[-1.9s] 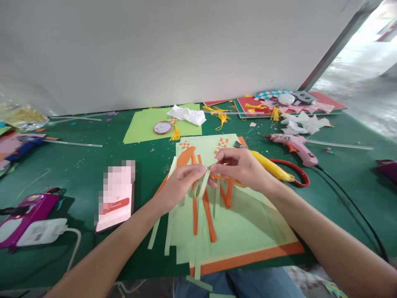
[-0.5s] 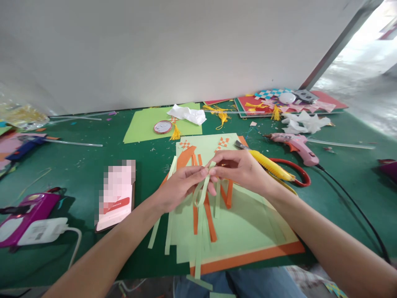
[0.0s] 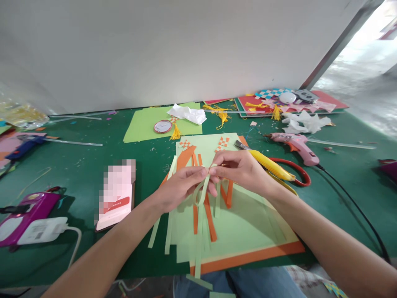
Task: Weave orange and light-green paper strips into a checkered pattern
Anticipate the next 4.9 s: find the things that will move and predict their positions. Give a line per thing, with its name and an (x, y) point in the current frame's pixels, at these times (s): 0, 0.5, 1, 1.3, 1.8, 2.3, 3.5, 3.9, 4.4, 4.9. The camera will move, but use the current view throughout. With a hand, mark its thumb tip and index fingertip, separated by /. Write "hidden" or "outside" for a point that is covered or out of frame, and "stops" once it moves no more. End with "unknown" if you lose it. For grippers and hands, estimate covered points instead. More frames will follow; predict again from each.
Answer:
light-green paper strip: (203, 190) (202, 192) (199, 189) (199, 184) (200, 184) (203, 189) (202, 189) (199, 186) (196, 177) (158, 154)
left hand: (210, 169)/(218, 183) (213, 171)/(215, 188) (208, 167)/(211, 184) (203, 163)/(210, 179) (204, 163)/(211, 178) (208, 167)/(213, 185) (205, 165)/(212, 179) (204, 163)/(209, 177) (198, 158)/(204, 169) (152, 132)/(157, 135)
right hand: (209, 172)/(217, 179) (209, 175)/(221, 182) (210, 171)/(203, 155) (209, 171)/(201, 155) (210, 168)/(202, 155) (210, 172)/(215, 177) (211, 166)/(216, 172) (211, 163)/(216, 170) (209, 165)/(210, 173) (181, 200)/(176, 178)

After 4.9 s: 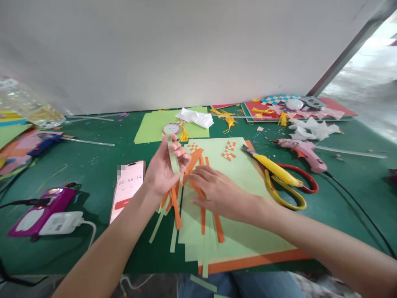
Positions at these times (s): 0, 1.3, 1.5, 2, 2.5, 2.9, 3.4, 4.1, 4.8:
light-green paper strip: (173, 156) (179, 156) (191, 163) (202, 173) (214, 191) (216, 191) (218, 192) (219, 197) (217, 192)
folded orange paper strips: hidden (227, 187) (235, 196) stops
left hand: (168, 134)/(173, 138) (175, 138)/(181, 141) (190, 146)/(198, 152) (206, 156)/(213, 166) (223, 173)/(229, 188) (224, 176)/(229, 192) (226, 177)/(229, 194) (228, 180)/(230, 194) (226, 172)/(228, 187)
right hand: (191, 200)/(187, 179) (223, 170)/(218, 167) (226, 170)/(221, 169) (232, 169)/(226, 166) (229, 175)/(224, 174) (229, 181)/(228, 180) (230, 181)/(225, 177) (229, 181)/(228, 184) (231, 180)/(220, 166)

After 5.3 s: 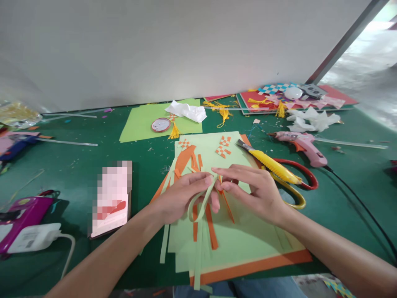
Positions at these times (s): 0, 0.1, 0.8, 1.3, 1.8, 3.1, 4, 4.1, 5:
light-green paper strip: (205, 200) (205, 200) (208, 202) (220, 186) (223, 182) (224, 169) (227, 167) stops
left hand: (216, 176)/(220, 192) (215, 175)/(220, 192) (219, 183)/(221, 198) (224, 189)/(229, 206) (225, 190)/(228, 208) (214, 175)/(213, 201) (210, 175)/(216, 165) stops
right hand: (223, 184)/(210, 173) (223, 184)/(210, 173) (222, 184)/(219, 190) (223, 179)/(229, 189) (228, 170)/(236, 181) (243, 153)/(252, 164) (245, 153)/(257, 165) (244, 153)/(256, 165) (248, 151)/(258, 163)

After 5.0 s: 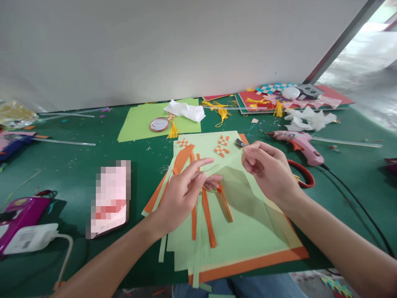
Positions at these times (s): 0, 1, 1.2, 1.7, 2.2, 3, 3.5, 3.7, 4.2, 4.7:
light-green paper strip: (228, 166) (233, 190) (229, 196) (229, 196) (229, 196) (229, 196) (229, 196) (229, 196) hidden hidden
light-green paper strip: hidden (146, 229) (146, 229) (146, 229) (146, 229) (137, 228) (170, 166) (174, 172) (183, 207) (201, 170)
narrow orange paper strip: (194, 214) (194, 214) (194, 214) (190, 224) (197, 216) (198, 210) stops
long orange paper strip: (208, 220) (208, 220) (208, 220) (208, 235) (216, 232) (215, 222) stops
long light-green paper strip: (198, 247) (198, 247) (198, 247) (196, 247) (211, 240) (212, 234) stops
folded orange paper strips: (223, 199) (223, 199) (223, 199) (207, 187) (194, 178) (218, 196) stops
left hand: (207, 175)/(215, 162) (170, 145)/(174, 137) (175, 150)/(179, 144) (176, 154)/(181, 147) (167, 154)/(172, 143) (170, 165)/(176, 156) (170, 160)/(175, 150) (177, 153)/(177, 145) (192, 160)/(192, 150) (206, 169)/(206, 175)
right hand: (246, 150)/(256, 162) (233, 166)/(234, 170) (228, 169)/(222, 161) (190, 209)/(195, 203) (201, 192)/(193, 193) (241, 180)/(232, 174) (237, 181)/(229, 175) (232, 179)/(223, 176) (184, 179)/(206, 187) (208, 150)/(223, 166)

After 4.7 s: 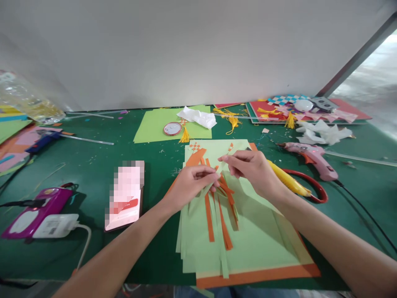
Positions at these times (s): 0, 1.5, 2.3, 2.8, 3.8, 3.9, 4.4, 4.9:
light-green paper strip: (214, 175) (220, 162) (219, 162) (218, 164) (220, 162) (219, 164) (220, 167) (225, 163)
left hand: (220, 175)/(219, 180) (220, 175)/(219, 178) (219, 179)/(223, 179) (219, 180)/(222, 177) (221, 180)/(220, 181) (221, 179)/(217, 178) (225, 180)/(209, 178) (224, 181)/(212, 178)
right hand: (224, 157)/(236, 173) (224, 172)/(225, 170) (220, 174)/(225, 174) (220, 174)/(224, 176) (217, 175)/(225, 177) (217, 175)/(224, 174) (218, 179)/(226, 186) (219, 174)/(225, 181)

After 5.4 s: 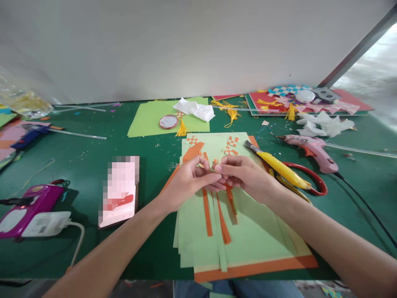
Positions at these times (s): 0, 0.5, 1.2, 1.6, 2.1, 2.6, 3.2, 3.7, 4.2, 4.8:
light-green paper strip: (221, 160) (217, 166) (217, 170) (216, 170) (216, 170) (216, 169) (217, 152) (222, 151) (229, 152) (233, 151)
left hand: (222, 174)/(209, 172) (223, 175)/(209, 173) (222, 176)/(211, 175) (223, 176)/(210, 175) (223, 176)/(211, 174) (222, 175)/(208, 174) (221, 174)/(211, 176) (221, 175)/(219, 187) (225, 179)/(220, 192) (225, 180)/(224, 191)

